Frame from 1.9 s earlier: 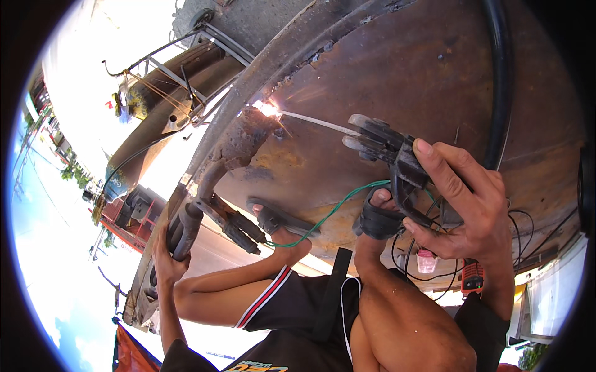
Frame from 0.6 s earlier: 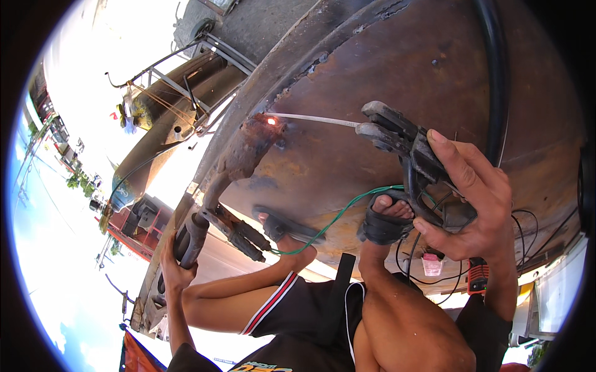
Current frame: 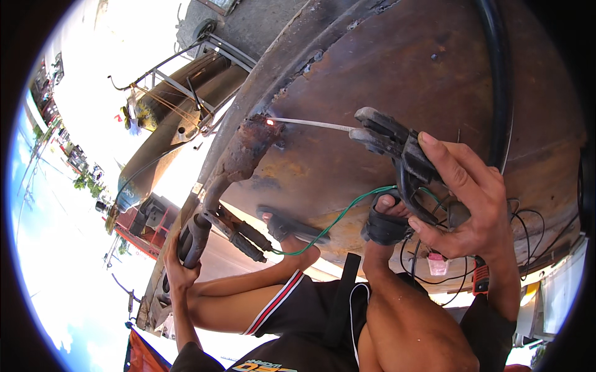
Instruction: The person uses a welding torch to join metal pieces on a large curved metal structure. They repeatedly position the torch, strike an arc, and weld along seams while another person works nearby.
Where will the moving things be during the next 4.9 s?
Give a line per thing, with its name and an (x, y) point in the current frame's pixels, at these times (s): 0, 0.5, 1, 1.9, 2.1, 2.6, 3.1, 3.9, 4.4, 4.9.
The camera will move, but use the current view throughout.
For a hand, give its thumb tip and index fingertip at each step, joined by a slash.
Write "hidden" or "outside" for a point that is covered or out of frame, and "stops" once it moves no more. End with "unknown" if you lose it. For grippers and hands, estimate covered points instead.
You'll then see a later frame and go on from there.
black electrode holder with welding rod: (406, 152) (397, 153) (397, 154) (395, 154) (394, 154) (412, 151) (408, 158) (396, 160) (380, 180) (382, 178)
right hand: (421, 221)/(423, 136) (416, 217)/(413, 136) (413, 218)/(410, 137) (412, 217)/(408, 137) (412, 216)/(407, 136) (423, 220)/(426, 129) (421, 219)/(420, 139) (410, 216)/(401, 141) (406, 225)/(383, 168) (409, 228)/(383, 166)

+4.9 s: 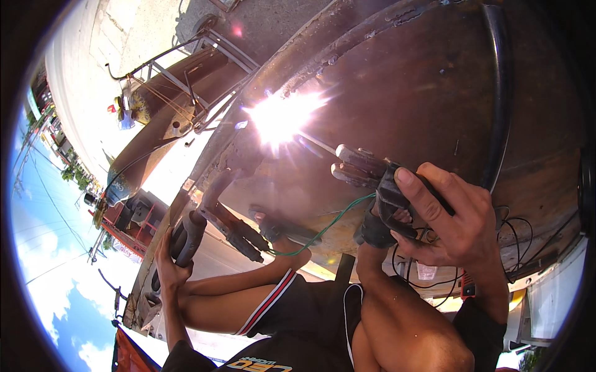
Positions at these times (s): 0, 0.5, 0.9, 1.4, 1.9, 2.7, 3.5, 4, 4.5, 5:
black electrode holder with welding rod: (387, 181) (390, 179) (391, 176) (387, 170) (382, 163) hidden (438, 111) (435, 116) (440, 122) (423, 127)
right hand: (409, 231)/(393, 171) (405, 222)/(397, 164) (407, 223)/(401, 160) (407, 227)/(397, 156) (409, 223)/(396, 151) unknown

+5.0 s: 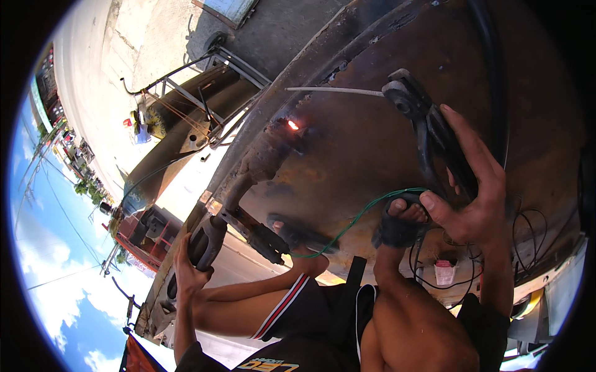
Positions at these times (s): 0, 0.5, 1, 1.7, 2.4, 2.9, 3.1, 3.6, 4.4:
black electrode holder with welding rod: (427, 119) (396, 144) (393, 143) (393, 141) (392, 140) (391, 140) (391, 140) (390, 140) (428, 112)
right hand: (428, 198)/(442, 109) (407, 205)/(409, 128) (406, 204)/(406, 126) (408, 202)/(406, 123) (407, 201)/(405, 124) (407, 201)/(403, 124) (407, 201)/(404, 124) (407, 200)/(403, 125) (428, 189)/(449, 98)

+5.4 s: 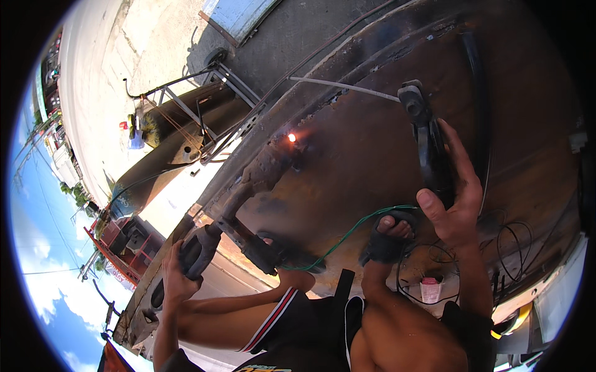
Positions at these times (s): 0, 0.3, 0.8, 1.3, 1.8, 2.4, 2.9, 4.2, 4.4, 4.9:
black electrode holder with welding rod: (426, 132) (413, 144) (414, 164) (392, 172) (375, 153) (332, 137) hidden (463, 170) (469, 170) (440, 165)
left hand: (195, 276)/(180, 241) (200, 271)/(184, 238) outside outside outside (192, 292)/(159, 273) (182, 285)/(169, 272) (198, 276)/(182, 245) stops
right hand: (418, 193)/(440, 123) (403, 200)/(429, 129) (402, 208)/(430, 143) (382, 216)/(410, 145) (375, 201)/(389, 131) (349, 199)/(364, 126) (361, 218)/(385, 143) (448, 228)/(477, 165) (452, 226)/(481, 167) (429, 227)/(455, 158)

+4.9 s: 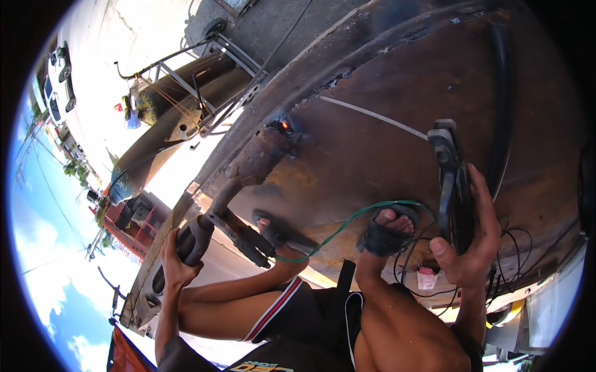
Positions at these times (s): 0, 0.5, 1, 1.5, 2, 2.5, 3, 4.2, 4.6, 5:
black electrode holder with welding rod: (453, 174) (392, 181) (429, 197) (425, 214) (340, 342) (281, 277) (276, 217) (271, 247) (266, 241) (260, 234)
left hand: (195, 261)/(179, 231) (197, 261)/(182, 230) (198, 260)/(182, 228) (206, 254)/(185, 226) (202, 242)/(186, 204) (188, 228)/(180, 213) (176, 231)/(173, 220) (469, 299)/(476, 294) (476, 288)/(480, 288) (477, 288)/(480, 289)
right hand: (430, 242)/(470, 166) (387, 239)/(409, 164) (392, 244)/(426, 179) (391, 249)/(437, 209) (342, 341)/(340, 353) (296, 285)/(288, 273) (285, 224)/(286, 213) (270, 237)/(276, 225) (268, 254)/(270, 243) (270, 250)/(272, 239)

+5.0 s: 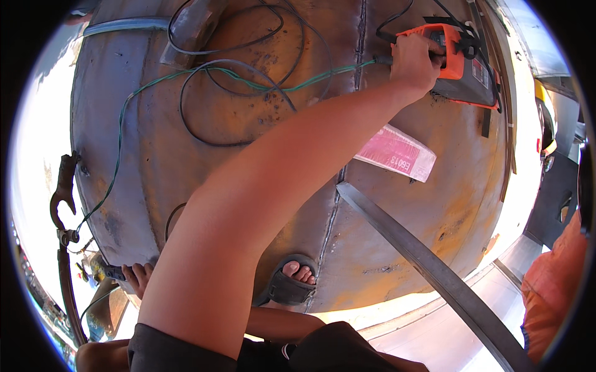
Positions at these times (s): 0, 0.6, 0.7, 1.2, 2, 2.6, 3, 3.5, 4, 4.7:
black electrode holder with welding rod: (116, 272) (126, 267) (125, 262) (111, 238) (108, 242) (96, 230) (94, 227) stops
left hand: (437, 59)/(441, 54) (208, 159)/(224, 136) (86, 207)/(92, 188) (68, 291)/(72, 288) unknown
right hand: (156, 300)/(142, 282) (147, 276)/(128, 257) (145, 272)/(127, 254) (130, 249)/(114, 232) (126, 252)/(110, 236) (112, 241)/(100, 225) (107, 239)/(98, 223) (109, 237)/(100, 220) stops

